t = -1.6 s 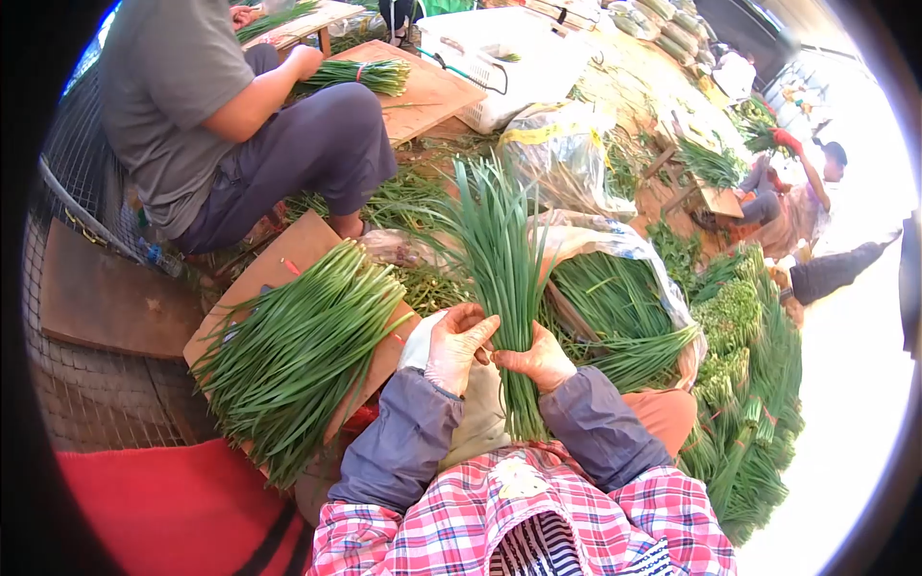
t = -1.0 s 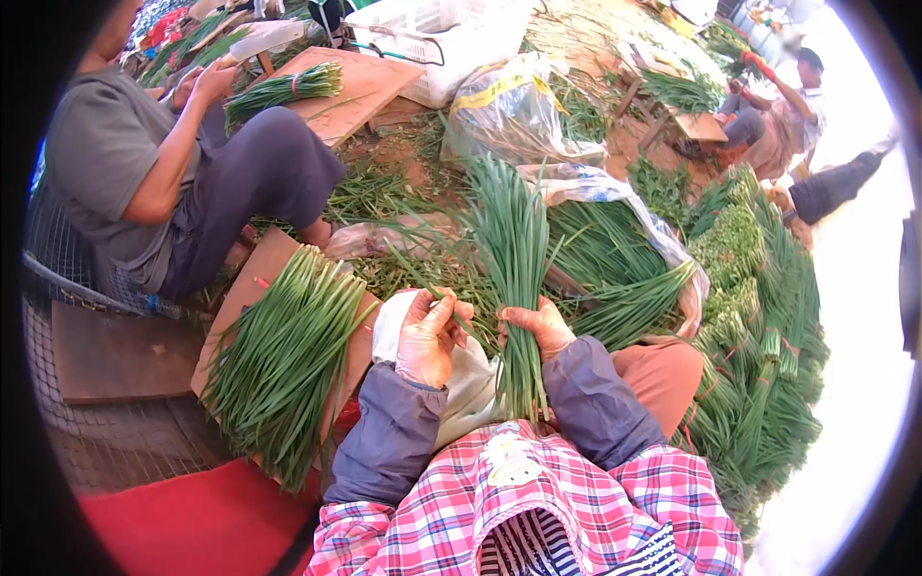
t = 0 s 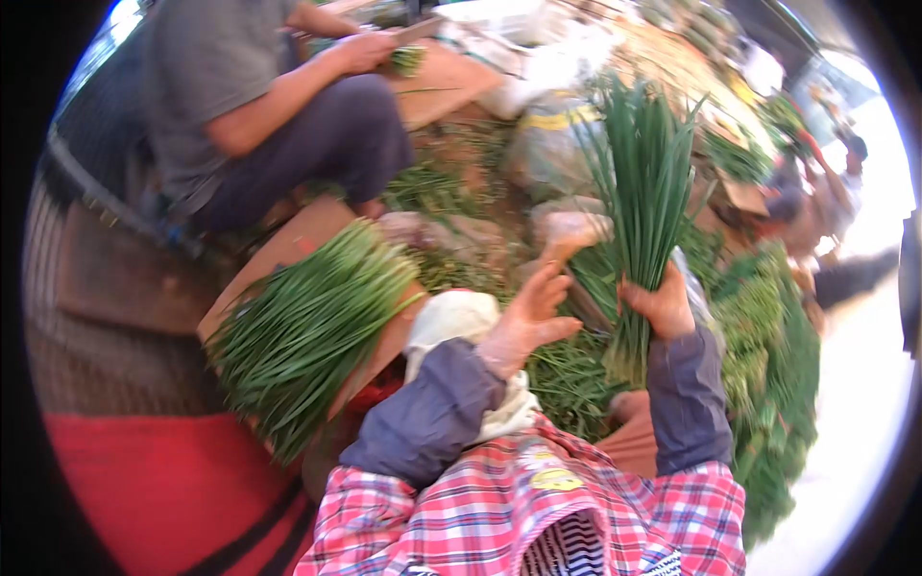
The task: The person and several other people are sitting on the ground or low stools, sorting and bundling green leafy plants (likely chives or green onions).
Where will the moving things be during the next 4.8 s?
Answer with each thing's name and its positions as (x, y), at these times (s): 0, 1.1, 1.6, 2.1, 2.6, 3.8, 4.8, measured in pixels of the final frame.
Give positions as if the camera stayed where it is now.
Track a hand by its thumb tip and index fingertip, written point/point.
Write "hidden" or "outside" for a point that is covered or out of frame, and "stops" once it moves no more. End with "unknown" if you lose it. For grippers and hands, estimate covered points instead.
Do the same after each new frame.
small handful of chives: (640, 230) (302, 291) hidden hidden hidden hidden hidden
large bundle of chives: (310, 328) (310, 328) (310, 328) (310, 328) (310, 328) (310, 328) (315, 309)
left hand: (569, 319)/(554, 267) (286, 326)/(279, 298) (315, 291)/(323, 264) (304, 304)/(315, 277) (309, 307)/(317, 278) (359, 326)/(329, 274) (354, 325)/(325, 268)
right hand: (619, 289)/(624, 260) (350, 291)/(311, 267) (338, 347)/(348, 335) (324, 353)/(337, 343) (442, 243)/(435, 225) (424, 228)/(422, 232) (394, 304)/(390, 294)

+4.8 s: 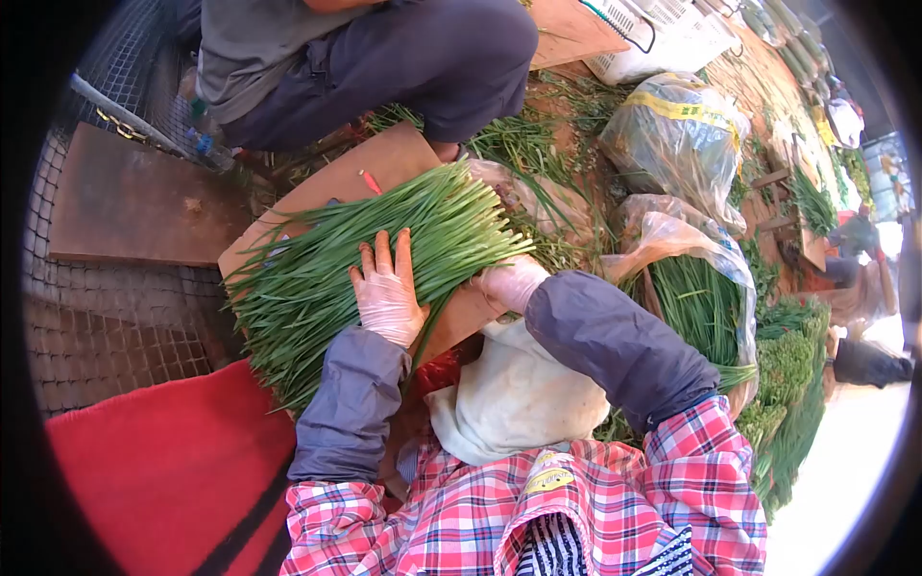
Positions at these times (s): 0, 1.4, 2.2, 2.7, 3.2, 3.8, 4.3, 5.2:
large bundle of chives: (372, 268) (360, 254) (382, 254) (375, 296) (385, 284) (380, 289) (377, 294) (374, 310)
red plastic tie: (372, 183) (442, 281) (426, 243) (429, 274) (416, 267) (429, 274) (424, 288) (428, 236)
left hand: (423, 304)/(401, 231) (404, 286)/(387, 211) (414, 197)/(406, 200) (389, 220)/(386, 220) (411, 223)/(400, 219) (409, 225)/(403, 224) (411, 228)/(406, 229) (410, 242)/(413, 237)
right hand: (475, 285)/(470, 270) (451, 284)/(449, 276) (432, 241)/(434, 231) (439, 282)/(443, 268) (443, 276)/(446, 261) (447, 280)/(451, 268) (427, 284)/(437, 283) (420, 250)/(432, 251)

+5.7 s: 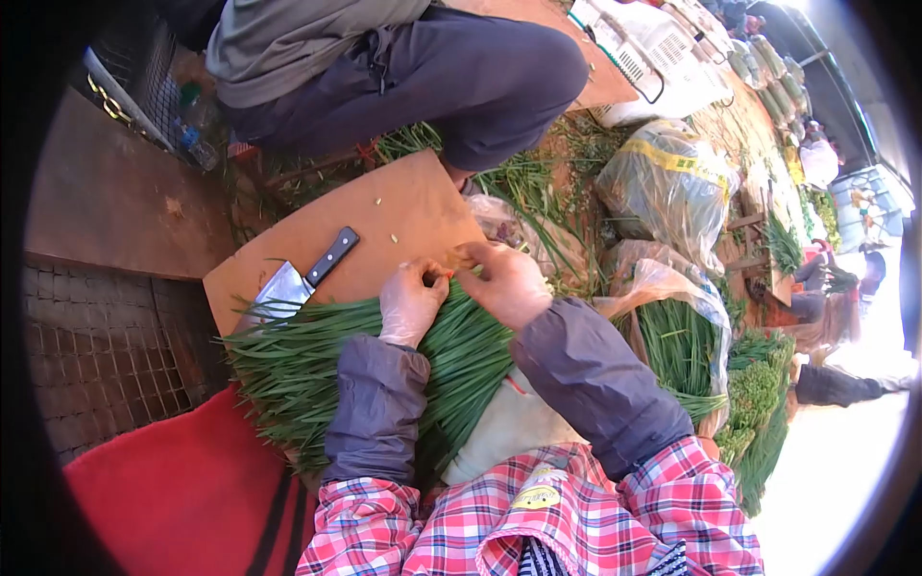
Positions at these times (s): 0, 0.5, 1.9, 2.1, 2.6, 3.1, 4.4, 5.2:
large bundle of chives: (403, 353) (402, 356) (422, 352) (424, 347) (424, 345) (406, 343) (392, 351) (391, 352)
red plastic tie: (448, 272) hidden (450, 269) (450, 269) (494, 369) (446, 275) stops
right hand: (458, 277)/(466, 260) (452, 276)/(453, 273) (535, 390)/(525, 379) (530, 388)/(525, 383) (510, 379)/(506, 371) (459, 315)/(459, 314) (451, 293)/(459, 300) (447, 296)/(452, 303)

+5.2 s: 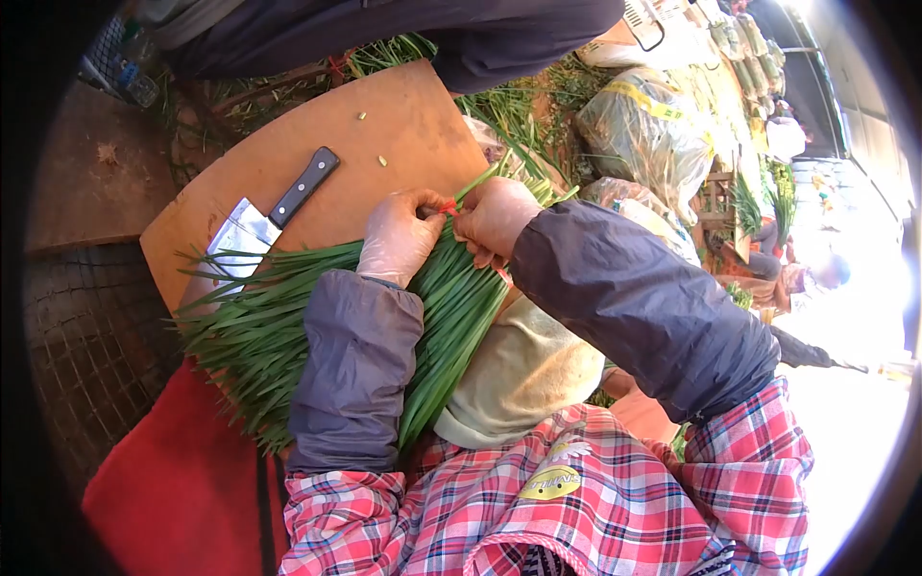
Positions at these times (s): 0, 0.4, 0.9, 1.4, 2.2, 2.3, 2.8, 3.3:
large bundle of chives: (386, 302) (386, 304) (385, 304) (382, 302) (401, 301) (406, 303) (466, 319) (453, 292)
red plastic tie: (449, 210) (451, 209) (449, 215) (453, 220) (481, 253) (485, 257) (504, 279) (490, 259)
left hand: (440, 215)/(441, 208) (441, 218)/(442, 210) (435, 224)/(438, 214) (440, 229)/(441, 218) (453, 225)/(453, 218) (463, 227)/(462, 220) (490, 259)/(480, 254) (546, 350)/(541, 346)
right hand: (457, 231)/(462, 240) (457, 231)/(466, 244) (458, 225)/(466, 231) (454, 224)/(463, 235) (455, 227)/(467, 232) (458, 232)/(469, 233) (529, 307)/(502, 210) (516, 301)/(484, 211)

